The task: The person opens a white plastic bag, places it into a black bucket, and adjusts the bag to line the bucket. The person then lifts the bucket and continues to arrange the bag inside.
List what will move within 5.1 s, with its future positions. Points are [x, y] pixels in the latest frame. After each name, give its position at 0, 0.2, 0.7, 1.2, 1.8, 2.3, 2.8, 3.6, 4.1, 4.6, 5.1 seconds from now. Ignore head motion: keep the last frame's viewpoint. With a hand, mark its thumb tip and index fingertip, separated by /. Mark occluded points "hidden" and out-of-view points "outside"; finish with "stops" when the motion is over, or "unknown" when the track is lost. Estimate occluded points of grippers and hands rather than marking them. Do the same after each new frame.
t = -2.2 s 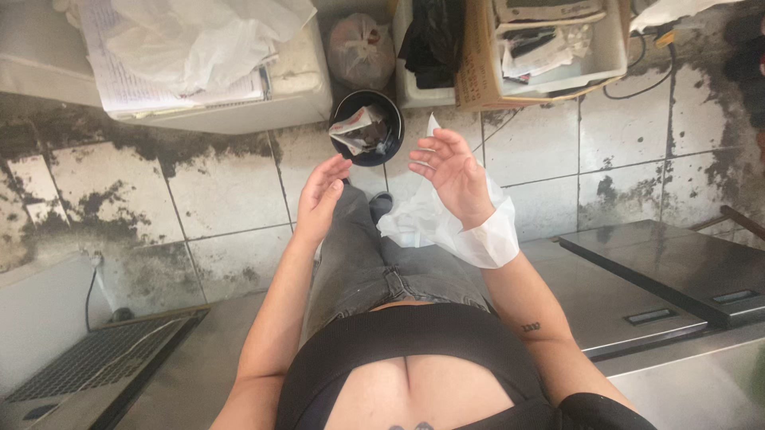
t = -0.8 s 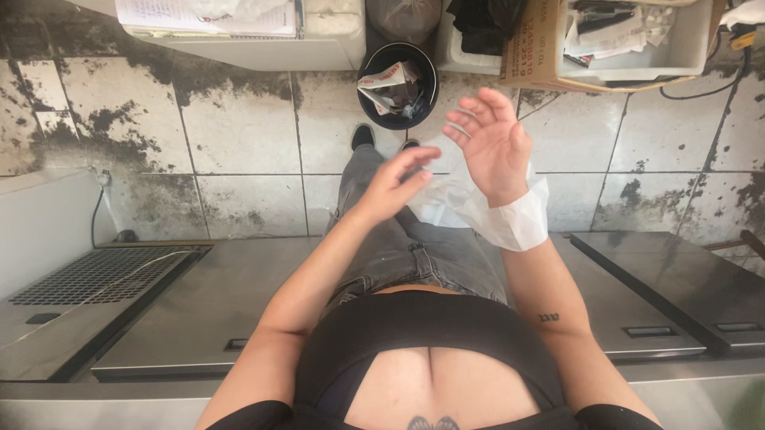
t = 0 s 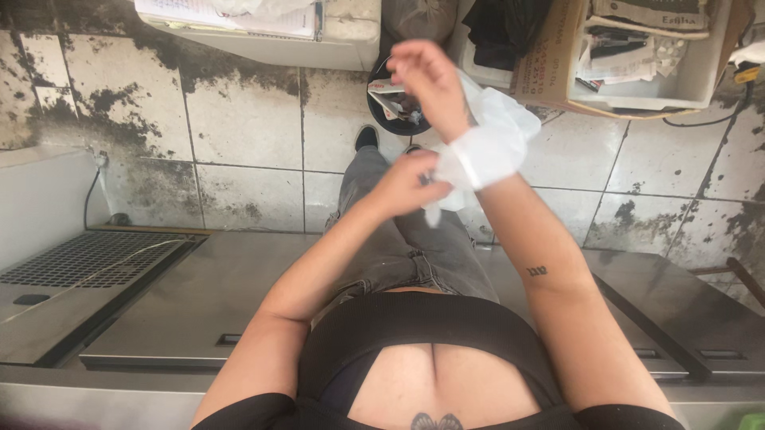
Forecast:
white plastic bag: [480, 149] [439, 142] [406, 153] [417, 134] [403, 117] [349, 180] [317, 240] [312, 244] [310, 241] [322, 252] [329, 251]
white plastic bag: [257, 6] [257, 6] hidden hidden hidden hidden hidden hidden [320, 18] [395, 52] [438, 122]
left hand: [448, 189]/[450, 173] [388, 134]/[399, 126] [368, 136]/[379, 136] [344, 137]/[362, 111] [361, 131]/[314, 96] unknown
right hand: [404, 69]/[399, 54] [398, 135]/[389, 119] [439, 176]/[438, 161] [402, 194]/[419, 149] [418, 169]/[409, 165] [334, 243]/[317, 217] [354, 297]/[349, 292] [337, 21]/outside [370, 26]/[369, 12] [439, 124]/[429, 122] [411, 197]/[406, 192]

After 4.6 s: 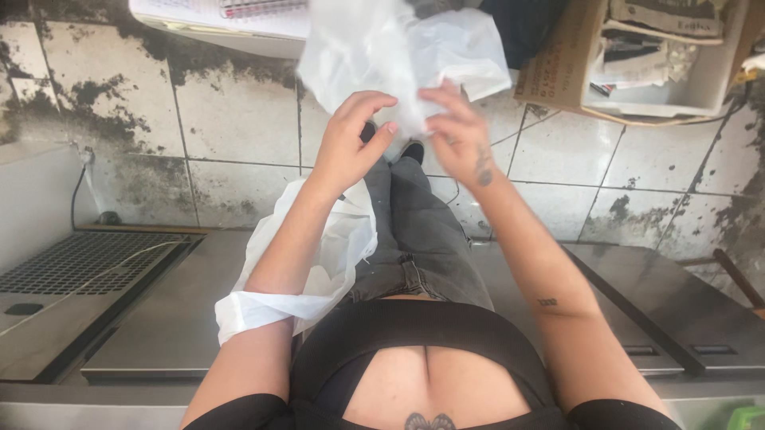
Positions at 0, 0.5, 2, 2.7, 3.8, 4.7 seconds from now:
white plastic bag: [317, 263] [342, 276] [338, 253] [320, 255] [311, 222] [280, 182]
white plastic bag: [394, 62] [432, 129] [423, 104] [422, 155] [358, 134] [362, 135]
left hand: [393, 126]/[392, 101] [425, 140]/[407, 83] [357, 111]/[355, 81] [371, 202]/[377, 185] [326, 199]/[325, 179] [312, 183]/[311, 187]
right hand: [436, 130]/[426, 128] [406, 201]/[401, 197] [483, 81]/[497, 67] [435, 189]/[442, 169] [404, 148]/[402, 129] [405, 153]/[403, 138]

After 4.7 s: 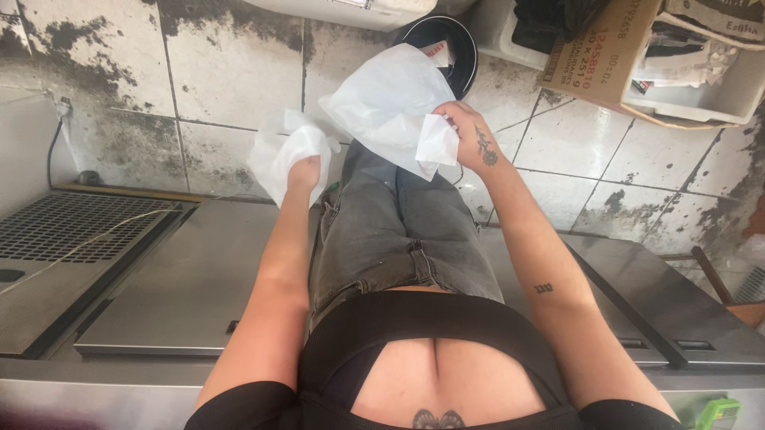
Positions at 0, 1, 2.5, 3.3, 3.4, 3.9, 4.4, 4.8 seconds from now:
white plastic bag: [290, 153] [373, 114] stops
white plastic bag: [388, 110] [379, 77] [380, 132] [341, 100] [339, 93] [321, 70] [324, 80] [342, 85]
printed cardboard packaging: [435, 55] [435, 55] [435, 55] [435, 55] [435, 55] [411, 56] [424, 49] [454, 52]
left hand: [317, 153]/[315, 157] [425, 135]/[422, 115] [328, 161]/[308, 83] [302, 149]/[274, 95] [294, 148]/[263, 94] [288, 140]/[246, 92] [299, 141]/[258, 94] [309, 138]/[274, 84]
right hand: [433, 135]/[433, 118] [413, 109]/[418, 84] [420, 120]/[423, 111] [441, 86]/[466, 81] [438, 89]/[458, 85] [411, 75]/[427, 39] [415, 83]/[418, 66] [457, 75]/[464, 62]

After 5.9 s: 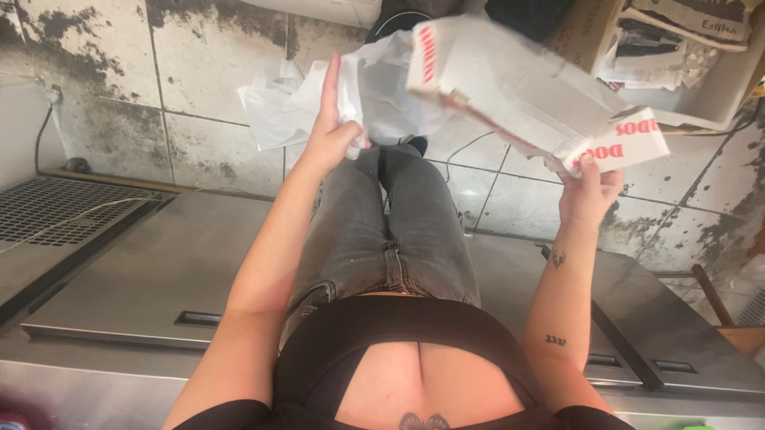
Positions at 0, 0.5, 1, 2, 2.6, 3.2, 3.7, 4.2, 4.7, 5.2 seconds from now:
white plastic bag: [373, 93] [393, 88] [393, 92] [401, 123] [421, 143] [411, 132] [407, 124] [380, 147] [373, 129] [372, 130]
printed cardboard packaging: [532, 98] [456, 107] [410, 83] [419, 121] [452, 126] [427, 132] [407, 138] [395, 147] [373, 132] [364, 138]
left hand: [353, 129]/[334, 53] [387, 125]/[375, 40] [372, 133]/[363, 53] [395, 121]/[371, 39] [382, 195]/[377, 119] [385, 174]/[383, 115] [389, 141]/[393, 114] [359, 150]/[363, 131] [351, 142]/[343, 117] [341, 137]/[345, 142]
right hand: [587, 159]/[604, 143] [458, 128]/[471, 103] [399, 147]/[392, 134] [422, 180]/[412, 173] [385, 183]/[376, 151] [398, 159]/[404, 136] [412, 147]/[403, 128] [439, 154]/[419, 131] [442, 170]/[436, 161] [431, 154]/[427, 143]

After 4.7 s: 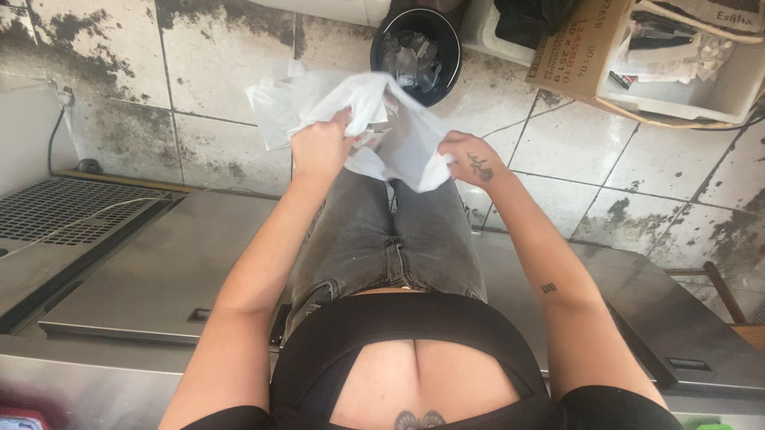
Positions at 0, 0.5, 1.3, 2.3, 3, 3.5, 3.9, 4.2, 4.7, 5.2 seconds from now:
white plastic bag: [377, 125] [376, 126] [342, 129] [353, 116] [312, 100] [309, 94] [306, 94] [311, 100] [331, 113] [329, 96]
black bucket: [416, 56] [416, 56] [416, 56] [416, 56] [416, 56] [405, 62] [409, 64] [417, 82] [445, 89] [416, 114]
printed cardboard packaging: [377, 129] [367, 135] [340, 139] [349, 130] [301, 114] [300, 106] [297, 106] [305, 110] [327, 119] hidden
crumpled clear plastic wrappers: [411, 61] [411, 61] [411, 61] [411, 61] [411, 61] [411, 61] [401, 75] [410, 97] [435, 115] [409, 152]
left hand: [355, 139]/[346, 114] [345, 134]/[348, 139] [313, 146]/[321, 154] [300, 147]/[309, 152] [264, 134]/[273, 136] [262, 132]/[272, 133] [261, 128]/[271, 129] [269, 125]/[278, 126] [303, 114]/[310, 116] [364, 96]/[370, 93]
right hand: [446, 167]/[440, 157] [435, 150]/[431, 139] [420, 163]/[426, 148] [416, 126]/[416, 121] [437, 119]/[447, 117] [430, 111]/[438, 116] [431, 109]/[436, 113] [442, 118]/[452, 121] [493, 130]/[500, 123] [452, 145]/[466, 149]

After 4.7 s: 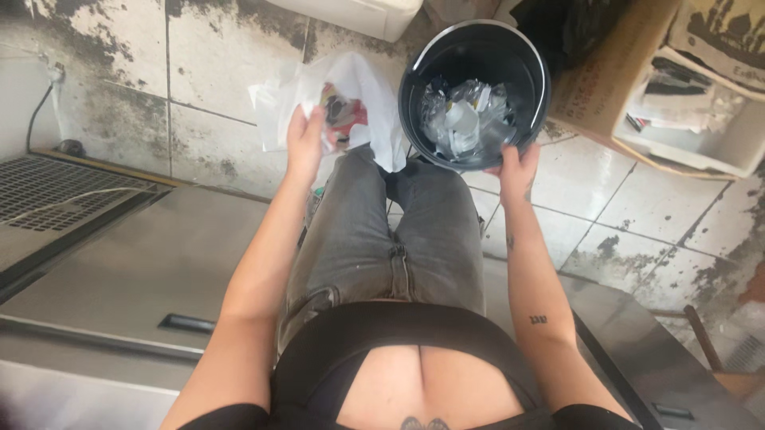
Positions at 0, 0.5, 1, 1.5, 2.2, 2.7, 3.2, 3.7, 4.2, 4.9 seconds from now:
white plastic bag: [347, 110] [348, 92] [313, 67] [356, 82] [360, 87] [320, 81] [352, 64] [367, 59] [395, 80] [474, 126]
black bucket: [473, 96] [455, 130] [466, 167] [439, 172] [443, 138] [456, 75] [442, 69] [460, 77] stops
printed cardboard packaging: [342, 116] hidden hidden hidden hidden [324, 80] [353, 73] [374, 61] [369, 90] [464, 127]
crumpled clear plastic wrappers: [466, 119] [455, 142] [449, 158] [443, 173] [444, 130] [443, 98] [431, 82] [442, 78] [440, 90] [438, 113]
left hand: [318, 107]/[324, 111] [385, 95]/[389, 93] [425, 100]/[417, 93] [423, 163]/[417, 145] [349, 103]/[347, 100] [319, 95]/[319, 92] [323, 91]/[321, 79] [343, 70]/[356, 57] [389, 105]/[404, 92] [393, 111]/[408, 100]
right hand: [505, 145]/[512, 139] [468, 155]/[481, 160] [425, 186]/[449, 190] [445, 170]/[457, 177] [480, 166]/[489, 167] [471, 137]/[485, 134] [446, 131]/[460, 130] [445, 106]/[453, 95] [356, 109]/[351, 104] [404, 129]/[403, 109]

